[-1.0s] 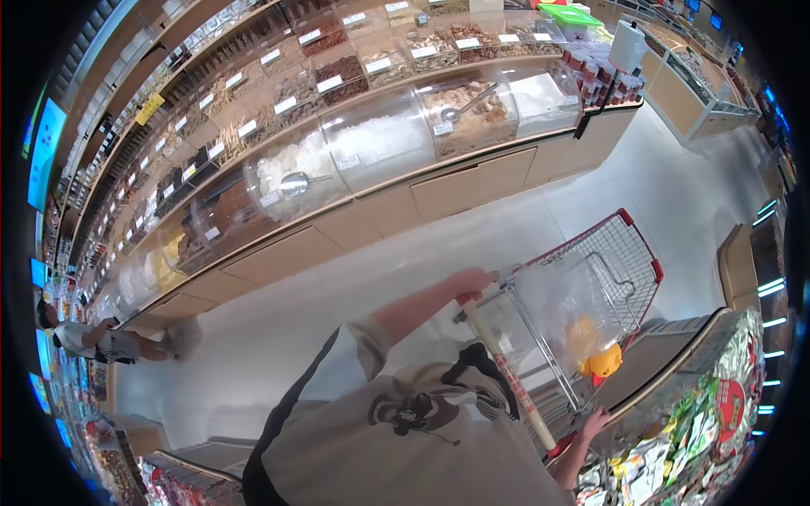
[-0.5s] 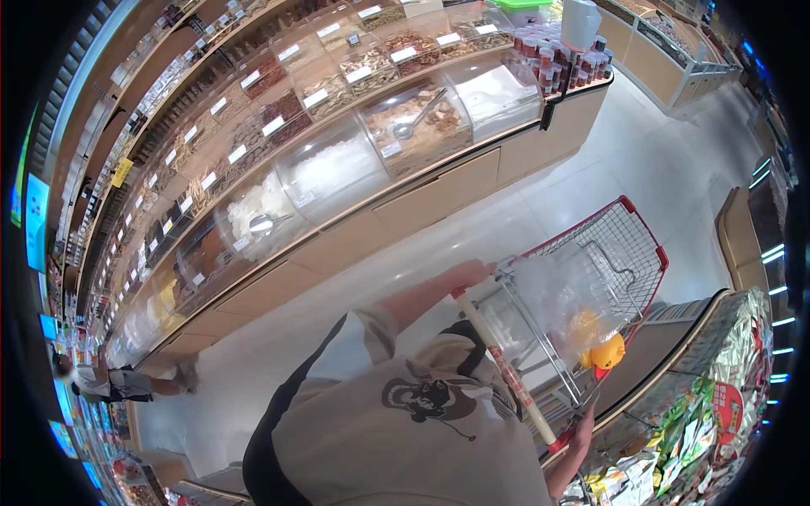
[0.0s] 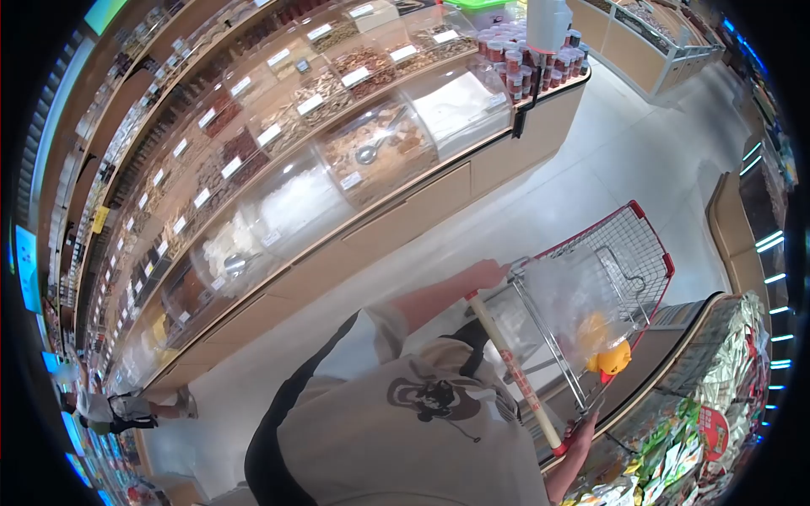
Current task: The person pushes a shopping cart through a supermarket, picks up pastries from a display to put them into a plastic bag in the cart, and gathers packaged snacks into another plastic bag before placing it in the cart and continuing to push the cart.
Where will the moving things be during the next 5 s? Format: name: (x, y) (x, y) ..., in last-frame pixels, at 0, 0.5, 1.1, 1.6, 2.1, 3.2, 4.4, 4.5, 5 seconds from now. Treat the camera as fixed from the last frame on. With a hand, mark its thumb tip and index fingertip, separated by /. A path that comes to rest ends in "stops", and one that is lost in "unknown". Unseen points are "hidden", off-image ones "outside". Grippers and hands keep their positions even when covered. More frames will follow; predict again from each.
metal shopping cart with red trim: (576, 314) (622, 260) (657, 235) (683, 223) (701, 215) (729, 212) (758, 246) (759, 248) (768, 258)
left hand: (507, 269)/(498, 273) (550, 215)/(534, 224) (594, 176)/(578, 184) (621, 163)/(617, 164) (652, 151)/(639, 158) (702, 155)/(692, 155) (744, 189)/(737, 186) (747, 192)/(740, 189) (759, 209)/(753, 206)
right hand: (598, 412)/(581, 414) (627, 366)/(606, 374) (656, 324)/(640, 327) (682, 294)/(668, 297) (701, 275)/(691, 277) (723, 255)/(714, 251) (747, 264)/(741, 254) (749, 265)/(743, 255) (758, 274)/(753, 264)

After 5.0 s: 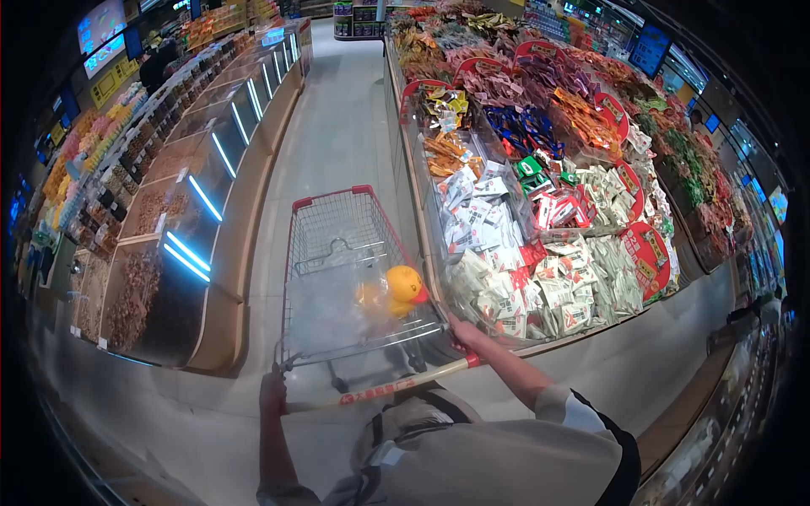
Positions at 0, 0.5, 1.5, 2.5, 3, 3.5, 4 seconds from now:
metal shopping cart with red trim: (354, 291) (339, 234) (339, 159) (329, 120) (334, 104) (342, 94) (342, 78)
left hand: (275, 367)/(285, 383) (264, 307)/(261, 309) (263, 205)/(263, 211) (268, 148)/(266, 163) (276, 129)/(272, 141) (282, 131)/(282, 130) (293, 98)/(289, 108)
right hand: (450, 315)/(452, 339) (425, 262)/(425, 285) (400, 186)/(398, 205) (382, 146)/(377, 158) (380, 124)/(375, 134) (384, 105)/(380, 114) (381, 90)/(378, 98)

